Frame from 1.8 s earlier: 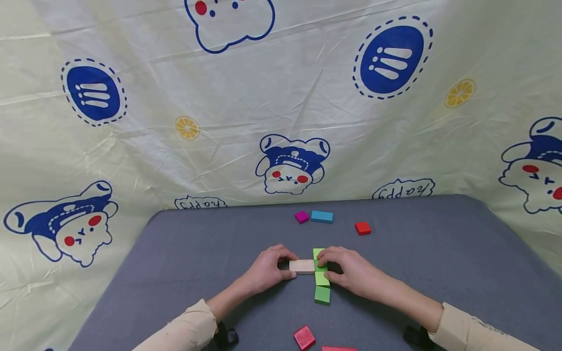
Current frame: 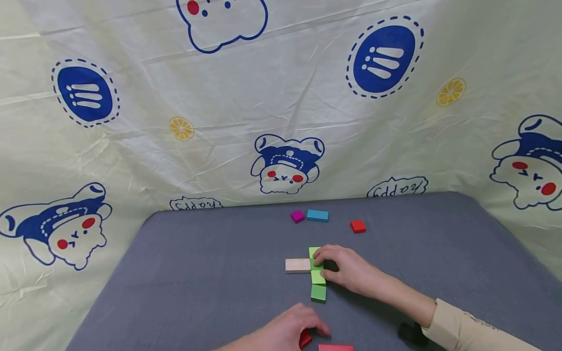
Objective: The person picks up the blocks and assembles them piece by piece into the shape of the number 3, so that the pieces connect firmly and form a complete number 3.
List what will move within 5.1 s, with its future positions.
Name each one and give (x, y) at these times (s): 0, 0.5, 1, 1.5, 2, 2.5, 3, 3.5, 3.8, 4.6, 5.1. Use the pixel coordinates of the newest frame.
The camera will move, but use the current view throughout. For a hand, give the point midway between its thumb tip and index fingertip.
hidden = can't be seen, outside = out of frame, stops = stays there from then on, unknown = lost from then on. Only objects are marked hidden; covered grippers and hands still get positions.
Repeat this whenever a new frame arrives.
long red rectangular block: (335, 348) (335, 345) (334, 341) (313, 313) (301, 303) stops
left hand: (335, 340) (337, 344) (335, 337) (318, 309) (306, 299) (304, 308) (304, 307) (305, 307) (305, 307) (304, 304) (311, 328)

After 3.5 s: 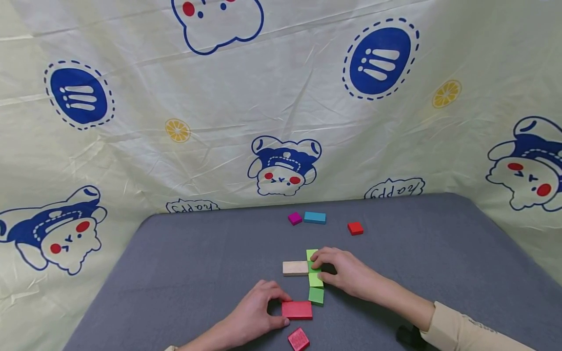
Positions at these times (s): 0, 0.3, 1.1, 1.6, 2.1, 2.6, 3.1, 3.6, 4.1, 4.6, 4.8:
small red square block: (299, 339) (299, 339) (299, 339) (299, 339) (299, 341) (298, 343) (297, 344) (289, 324) (269, 301) stops
left hand: (302, 310) (302, 310) (302, 307) (308, 331) (311, 340) (311, 343) (311, 342) (303, 321) (284, 300) stops

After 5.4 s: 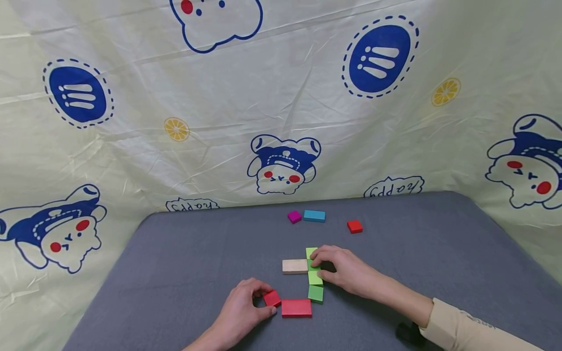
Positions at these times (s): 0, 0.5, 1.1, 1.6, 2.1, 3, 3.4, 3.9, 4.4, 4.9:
left hand: (286, 299) (286, 288) (286, 266) (292, 262) (298, 263) stops
right hand: (323, 270) (324, 270) (323, 270) (323, 269) (323, 270) (322, 270) (322, 262) (335, 244) (352, 228) (360, 223)

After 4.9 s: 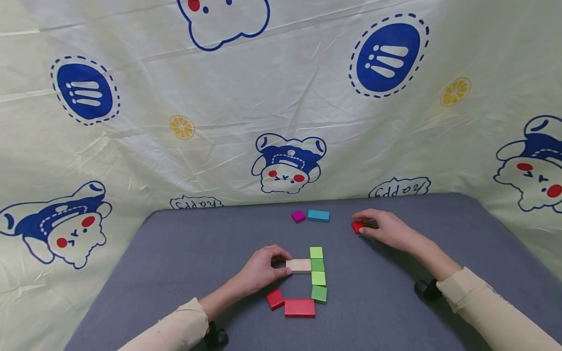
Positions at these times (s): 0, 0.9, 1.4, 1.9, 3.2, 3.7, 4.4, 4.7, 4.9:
small red square block: (358, 226) (352, 228) (337, 230) (326, 234) (315, 241) stops
right hand: (364, 224) (362, 227) (346, 229) (334, 233) (325, 241) stops

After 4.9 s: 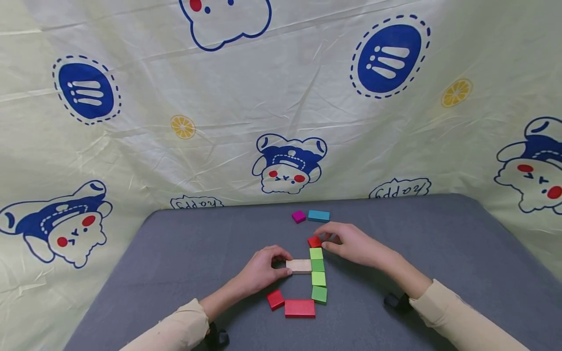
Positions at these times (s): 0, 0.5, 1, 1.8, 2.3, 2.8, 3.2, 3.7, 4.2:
right hand: (328, 240) (325, 258) (324, 269) stops

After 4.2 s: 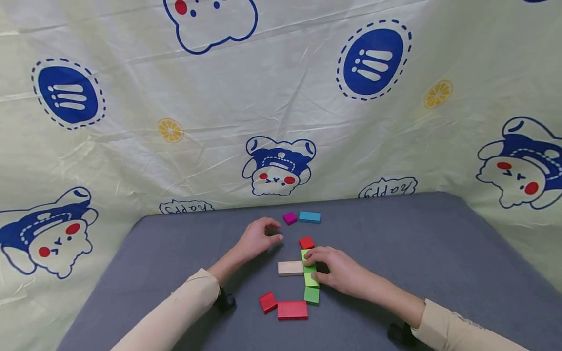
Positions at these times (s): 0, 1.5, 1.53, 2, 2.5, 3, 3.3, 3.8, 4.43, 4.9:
blue rectangular block: (309, 216) (310, 218) (310, 218) (308, 217) (301, 212) (290, 220) (286, 225) (286, 235) stops
left hand: (291, 231) (314, 216) (314, 216) (313, 216) (305, 213) (295, 219) (291, 226) (290, 235) stops

